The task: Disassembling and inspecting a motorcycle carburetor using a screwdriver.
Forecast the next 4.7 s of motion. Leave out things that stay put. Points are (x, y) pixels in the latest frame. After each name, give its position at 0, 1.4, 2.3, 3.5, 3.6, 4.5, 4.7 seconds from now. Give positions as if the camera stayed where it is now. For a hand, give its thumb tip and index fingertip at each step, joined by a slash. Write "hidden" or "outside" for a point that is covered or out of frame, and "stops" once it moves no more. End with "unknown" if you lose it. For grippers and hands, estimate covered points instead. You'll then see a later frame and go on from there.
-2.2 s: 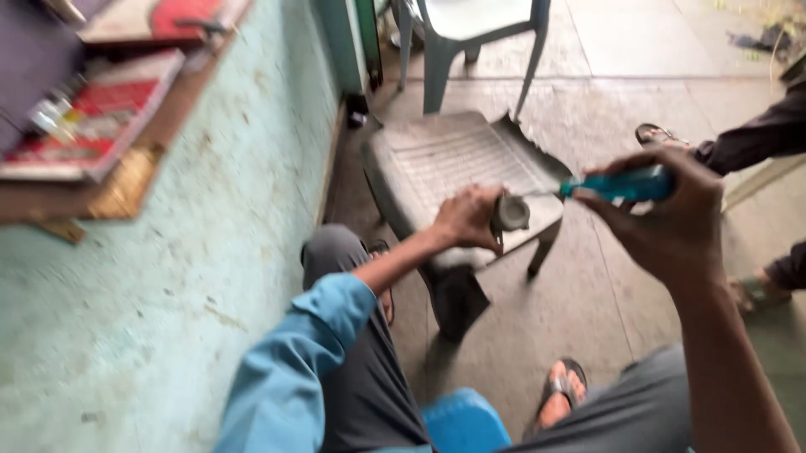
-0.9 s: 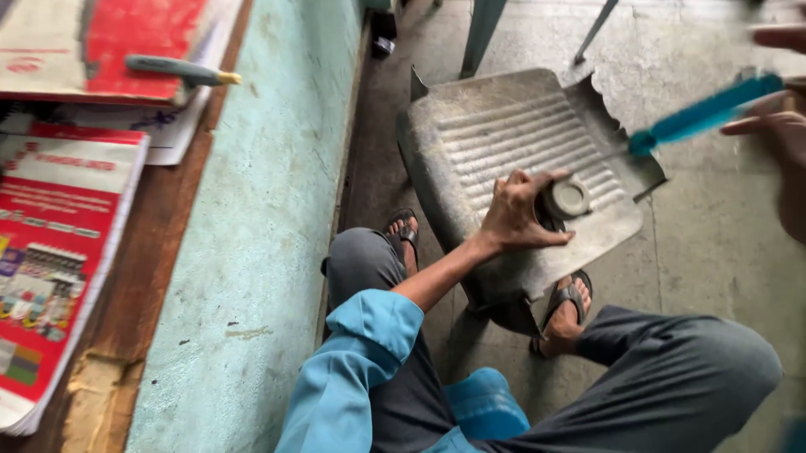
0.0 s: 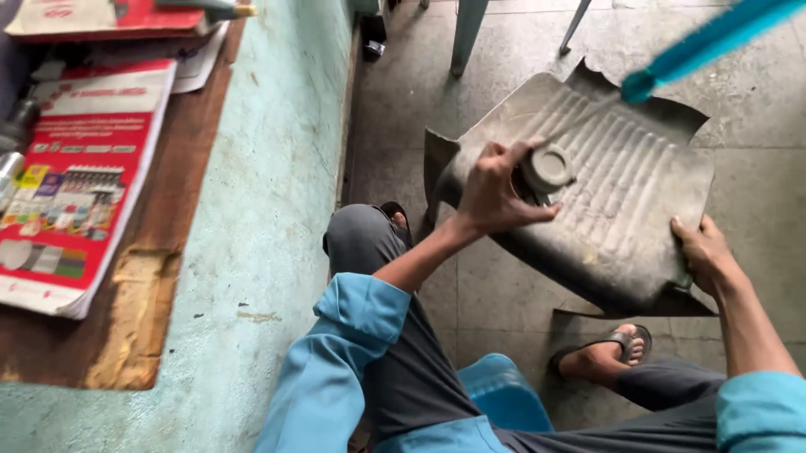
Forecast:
teal-handled screwdriver: (649, 82) (719, 205) (690, 190) (668, 219) (671, 215) (660, 204) (661, 194)
metal carburetor: (543, 174) (569, 173) (568, 160) (560, 155) (559, 153) (560, 154) (562, 148)
broken backless grey plastic chair: (586, 195) (588, 161) stops
left hand: (555, 195)/(537, 131) (558, 189)/(613, 135) (568, 193)/(591, 146) (585, 156)/(587, 153) (586, 156)/(589, 152) (582, 152)/(589, 146) (582, 144)/(590, 140)
right hand: (671, 213)/(685, 203) (748, 224)/(770, 212) (719, 202)/(737, 192) (732, 235)/(725, 242) (726, 233)/(722, 240) (718, 207)/(710, 209) (698, 205)/(706, 207)

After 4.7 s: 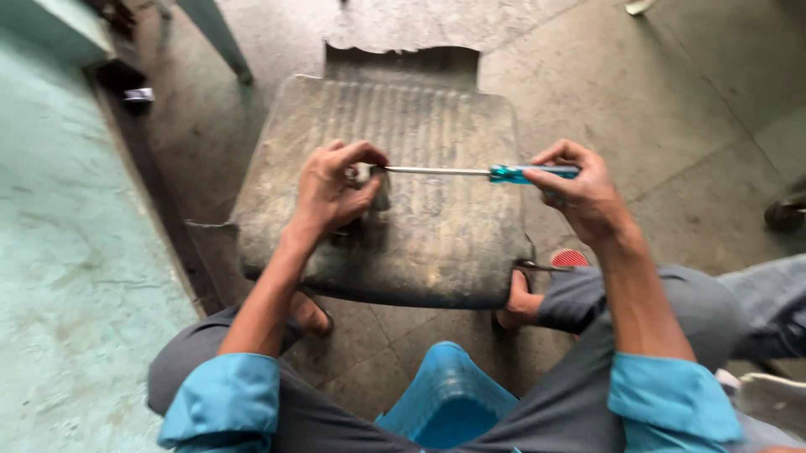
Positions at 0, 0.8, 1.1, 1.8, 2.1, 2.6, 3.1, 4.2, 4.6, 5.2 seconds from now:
left hand: (378, 173)/(383, 165) (361, 173)/(379, 142) (364, 168)/(379, 142) (369, 173)/(381, 153) (369, 162)/(376, 146) (376, 163)/(384, 154) (372, 167)/(380, 146) (374, 174)/(379, 154) (372, 177)/(373, 172) (375, 178)/(377, 173)
right hand: (531, 170)/(539, 166) (525, 152)/(529, 165) (529, 163)/(536, 159) (526, 173)/(535, 167) (533, 155)/(533, 157) (534, 161)/(540, 158) (528, 157)/(534, 151) (535, 165)/(535, 167) (533, 162)/(534, 166) (522, 184)/(523, 167)

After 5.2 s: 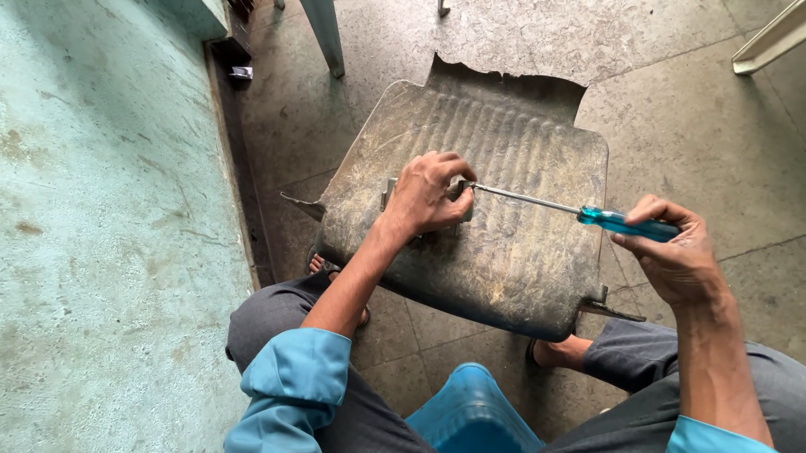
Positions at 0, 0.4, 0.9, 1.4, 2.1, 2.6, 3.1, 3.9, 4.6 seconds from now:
teal-handled screwdriver: (582, 214) (585, 207) (586, 208) (583, 210) (575, 216) (575, 212) (567, 215) (568, 212) (560, 218)
right hand: (622, 230)/(626, 212) (632, 213)/(637, 210) (623, 218)/(636, 206) (630, 224)/(636, 213) (617, 219)/(616, 213) (623, 220)/(616, 215) (627, 215)/(608, 216) (610, 222)/(609, 218) (618, 217)/(606, 224)

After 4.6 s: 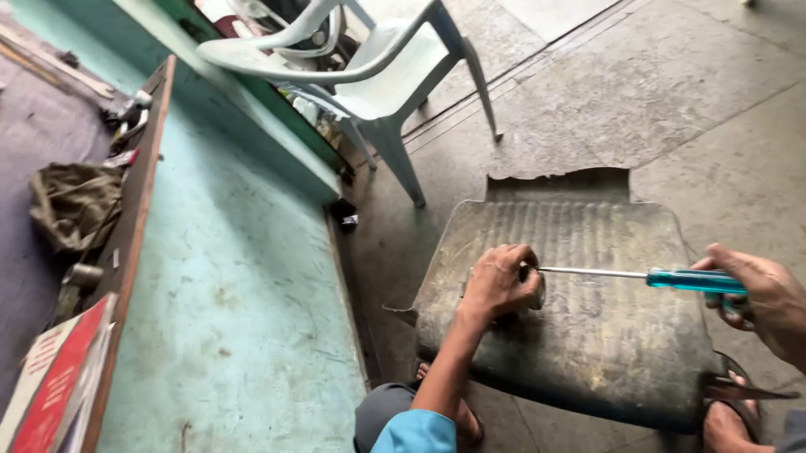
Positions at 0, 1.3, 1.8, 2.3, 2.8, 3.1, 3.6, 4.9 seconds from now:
teal-handled screwdriver: (649, 277) (638, 264) (639, 259) (656, 255) (669, 260) (679, 261) (688, 272) (618, 345)
metal carburetor: (516, 289) (508, 276) (508, 277) (497, 281) (494, 275) (497, 277) (511, 282) (482, 261)
small screw: hidden hidden hidden (539, 257) (551, 281) (547, 267) stops
left hand: (535, 274)/(530, 268) (528, 259)/(525, 254) (529, 260)/(528, 254) (536, 259)/(534, 256) (530, 308)/(531, 254) (523, 304)/(532, 260) (519, 307)/(534, 266) (495, 269)/(516, 257)
right hand: (715, 265)/(705, 274) (675, 269)/(674, 257) (708, 234)/(688, 248) (713, 234)/(712, 243) (724, 232)/(725, 250) (741, 222)/(738, 241) (759, 233)/(745, 261) (675, 366)/(665, 348)

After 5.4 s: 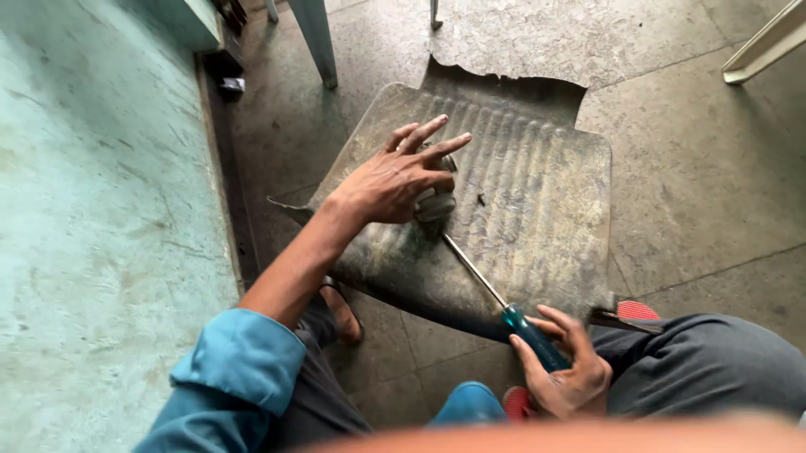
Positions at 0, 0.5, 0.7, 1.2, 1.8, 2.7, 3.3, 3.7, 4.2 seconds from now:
teal-handled screwdriver: (509, 312) (491, 296) (493, 300) (483, 297) (482, 295) (472, 312) (468, 311) stops
metal carburetor: (431, 189) (440, 180) (441, 179) (437, 179) (445, 174) (443, 186) (444, 189) (440, 186) (447, 188)
left hand: (416, 202)/(452, 184) (429, 218)/(464, 171) (437, 230)/(462, 172) (441, 231)/(459, 171) (439, 222)/(467, 164) (408, 200)/(470, 157) (416, 199)/(468, 160) (415, 191)/(464, 154) (416, 199)/(475, 155)
right hand: (522, 336)/(545, 312) (513, 332)/(524, 312) (507, 326)/(519, 307) (497, 325)/(505, 307) (494, 323)/(500, 306) (488, 321)/(467, 308) (475, 326)/(469, 306) (474, 322)/(475, 300) (480, 312)/(468, 345)

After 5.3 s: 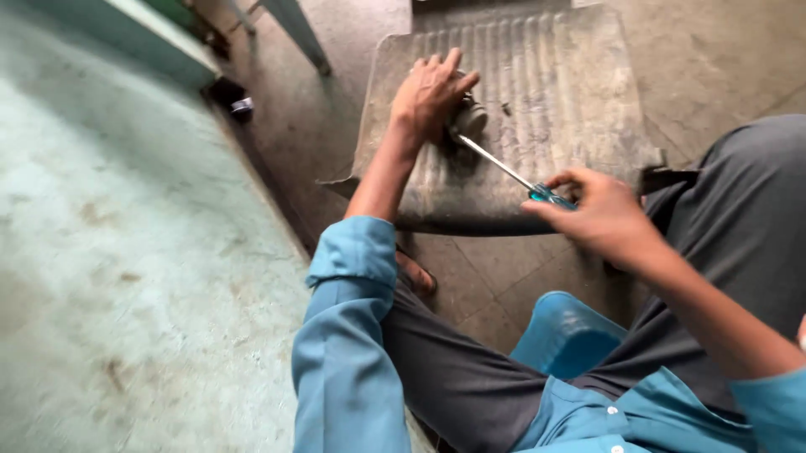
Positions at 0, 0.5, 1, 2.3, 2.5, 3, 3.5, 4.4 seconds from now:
teal-handled screwdriver: (531, 189) (536, 178) (537, 178) (541, 165) (537, 170) (534, 170) (539, 168) (543, 174)
left hand: (437, 128)/(475, 73) (438, 126)/(468, 74) (436, 123)/(467, 75) (482, 122)/(474, 62) (480, 128)/(475, 57) (478, 141)/(474, 60) (478, 139)/(473, 63) (477, 130)/(472, 74)
right hand: (548, 195)/(557, 188) (557, 207)/(563, 192) (607, 163)/(583, 187) (573, 188)/(583, 180) (559, 196)/(578, 180) (556, 201)/(579, 174) (575, 187)/(588, 179) (583, 203)/(593, 186)

